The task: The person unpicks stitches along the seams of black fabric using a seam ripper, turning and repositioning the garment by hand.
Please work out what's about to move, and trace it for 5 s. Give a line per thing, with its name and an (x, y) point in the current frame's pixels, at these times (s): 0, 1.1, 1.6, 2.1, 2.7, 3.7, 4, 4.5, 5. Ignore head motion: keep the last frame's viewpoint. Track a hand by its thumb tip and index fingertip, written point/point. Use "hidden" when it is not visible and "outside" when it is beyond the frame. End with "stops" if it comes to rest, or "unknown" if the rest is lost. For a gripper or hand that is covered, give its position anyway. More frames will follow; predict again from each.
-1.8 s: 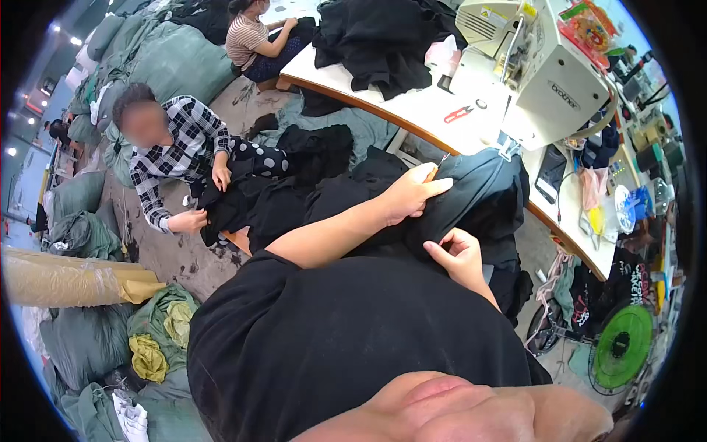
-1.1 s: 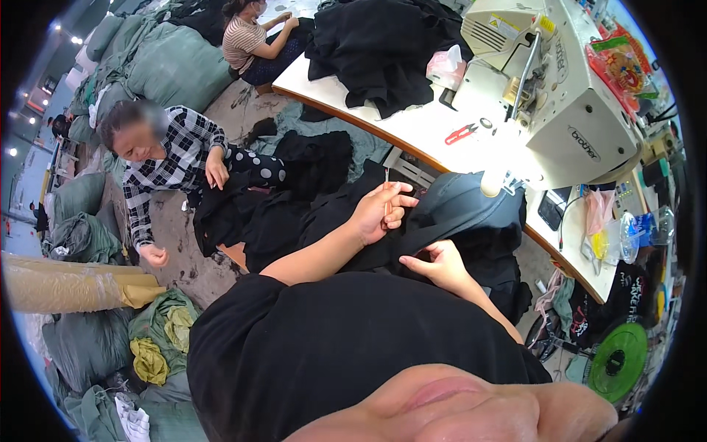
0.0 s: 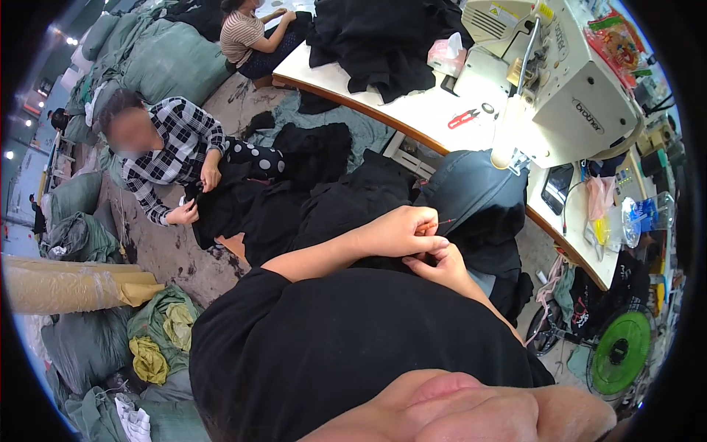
orange-handled seam ripper: (429, 228) (403, 220) (389, 249) (383, 253) (377, 257) (377, 256) (380, 254) (392, 251) (410, 240)
black garment: (453, 210) (443, 214) (432, 218) (421, 221) (412, 226) (412, 223) (412, 222) (416, 223) (430, 220)
left hand: (443, 239)/(424, 235) (398, 227)/(406, 218) (387, 258)/(387, 249) (384, 261)/(379, 252) (377, 265)/(368, 259) (374, 267)/(372, 257) (379, 265)/(378, 256) (390, 261)/(388, 252) (407, 249)/(408, 241)
right hand: (407, 262)/(414, 260) (397, 260)/(401, 266) (400, 256)/(396, 252) (398, 255)/(396, 250) (395, 255)/(392, 251) (389, 256)/(386, 252) (391, 256)/(388, 251) (396, 258)/(393, 256) (397, 262)/(396, 260)

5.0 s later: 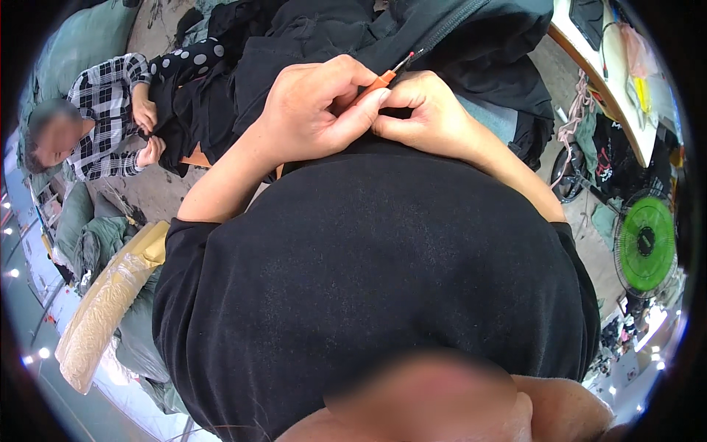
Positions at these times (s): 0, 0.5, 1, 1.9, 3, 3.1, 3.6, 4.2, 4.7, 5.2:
orange-handled seam ripper: (380, 82) (409, 51) (413, 47) (420, 39) (440, 28) (438, 32) (427, 26) outside outside (399, 14)
black garment: (409, 44) (443, 39) (446, 37) (452, 34) (460, 32) (462, 31) (454, 23) (460, 18) (426, 28) (428, 40)
left hand: (380, 98)/(378, 85) (408, 64)/(407, 52) (449, 18)/(446, 7) (422, 59)/(411, 49) (436, 40)/(434, 28) (434, 45)/(432, 33) (423, 40)/(417, 31) outside (420, 7)/(409, 6) (429, 37)/(411, 31)
right hand: (372, 119)/(371, 117) (369, 126)/(364, 124) (364, 131)/(364, 122) (362, 127)/(364, 118) (371, 125)/(366, 111) (372, 125)/(368, 110) (356, 132)/(349, 110) (354, 134)/(357, 120) (389, 121)/(393, 112) (449, 24)/(453, 18)

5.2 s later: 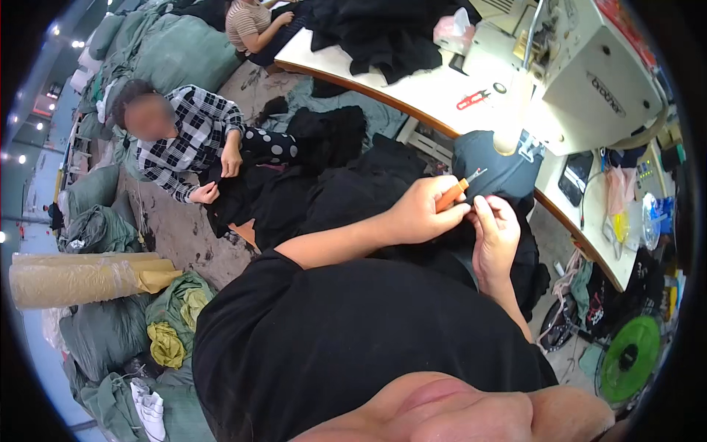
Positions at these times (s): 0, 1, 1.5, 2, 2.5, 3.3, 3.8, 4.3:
orange-handled seam ripper: (454, 192) (468, 210) (472, 204) (476, 204) (480, 197) (482, 194) (478, 194) (484, 191)
black garment: (464, 210) (483, 195) (478, 189) (480, 189) (482, 186) (487, 186) (485, 186) (491, 188)
left hand: (465, 210)/(457, 204) (462, 222)/(465, 211) (466, 219)/(465, 210) (471, 212)/(475, 205) (475, 211)/(464, 207) (478, 205)/(466, 202) (472, 204)/(466, 204) (480, 200)/(473, 197)
right hand: (478, 202)/(481, 197) (476, 209)/(476, 203) (472, 206)/(475, 201) (474, 207)/(477, 201) (472, 207)/(478, 203) (466, 208)/(475, 206) stops

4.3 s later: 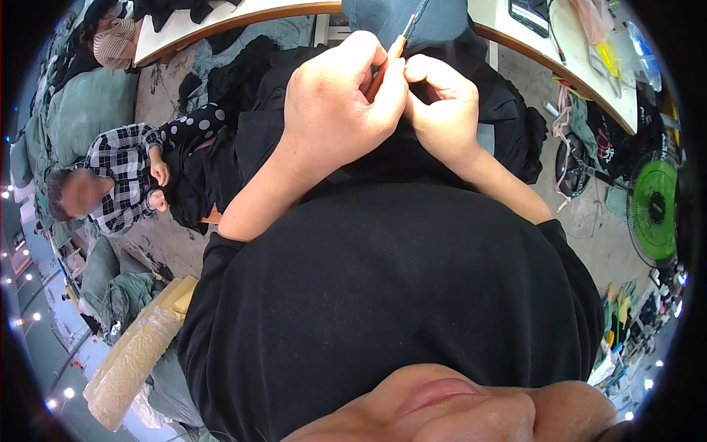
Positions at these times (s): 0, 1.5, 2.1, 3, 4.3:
orange-handled seam ripper: (393, 52) (405, 26) (409, 22) (419, 4) (277, 37)
black garment: (409, 44) (423, 38) (422, 38) (399, 63) (399, 79)
left hand: (395, 67)/(382, 68) (406, 41)/(390, 43) (408, 38)/(396, 39) (415, 20)/(409, 17) (334, 40)/(337, 35)
right hand: (386, 84)/(399, 79) (389, 82)/(400, 79) (395, 83)/(404, 76) (415, 79)/(420, 71) (487, 63)/(485, 52)

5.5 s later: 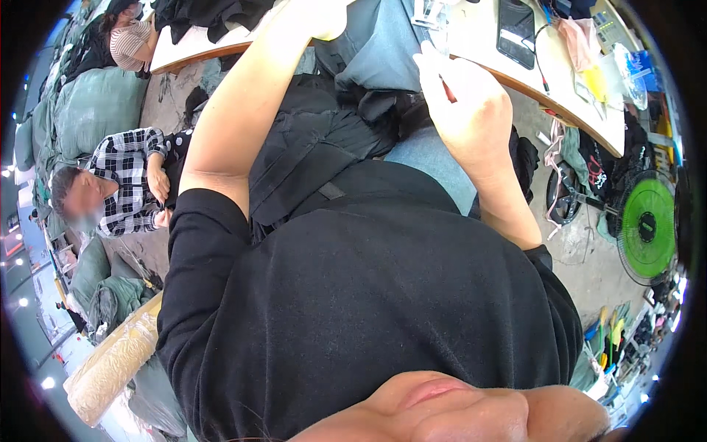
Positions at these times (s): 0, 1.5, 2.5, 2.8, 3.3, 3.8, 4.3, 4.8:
orange-handled seam ripper: hidden (311, 60) (339, 58) (348, 86) (339, 94) (315, 124) (331, 161) (339, 155)
black garment: (359, 88) (371, 112) (380, 121) (384, 126) (370, 131) (356, 133) (344, 125) (346, 119)
left hand: outside (349, 63)/(351, 62) (358, 66)/(373, 62) (383, 91)/(373, 101) (372, 101)/(368, 107) (315, 136)/(320, 121) (333, 171)/(328, 160) (342, 164)/(338, 155)
right hand: (423, 71)/(428, 61) (431, 104)/(428, 93) (421, 110)/(417, 98) (413, 149)/(415, 138) (373, 144)/(380, 144) (358, 152)/(363, 148) (353, 148)/(356, 138) (358, 146)/(358, 138)

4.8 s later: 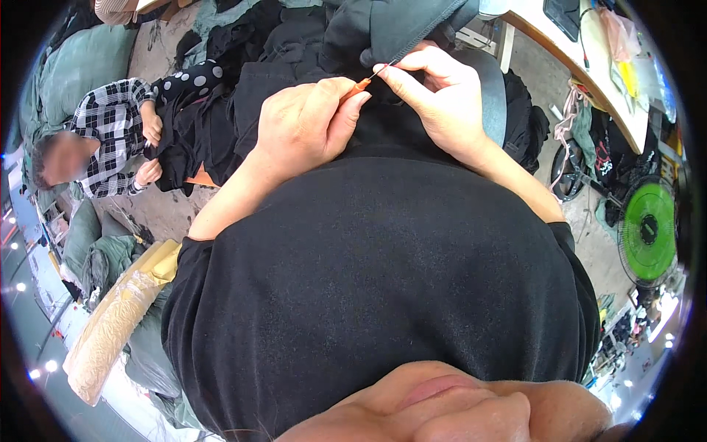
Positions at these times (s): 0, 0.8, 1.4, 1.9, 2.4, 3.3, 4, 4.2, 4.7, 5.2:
orange-handled seam ripper: (358, 87) (383, 66) (401, 45) (402, 45) (401, 43) (413, 9) (403, 43) (409, 41) (425, 31) (430, 25)
black garment: (370, 44) (384, 32) (390, 21) (390, 19) (388, 17) (400, 1) (388, 15) (390, 17) (395, 10) (399, 3)
left hand: (361, 98)/(357, 86) (381, 78)/(380, 70) (401, 59)/(397, 54) (401, 59)/(398, 53) (398, 59)/(396, 52) (406, 27)/(405, 16) (396, 62)/(399, 51) (403, 60)/(405, 51) (420, 53)/(425, 38) (424, 44)/(435, 25)
right hand: (383, 78)/(383, 68) (392, 76)/(393, 69) (392, 76)/(399, 77) (393, 78)/(400, 77) (393, 77)/(400, 78) (390, 78)/(394, 70) (428, 30)/(420, 24) (430, 36)/(424, 23) stops

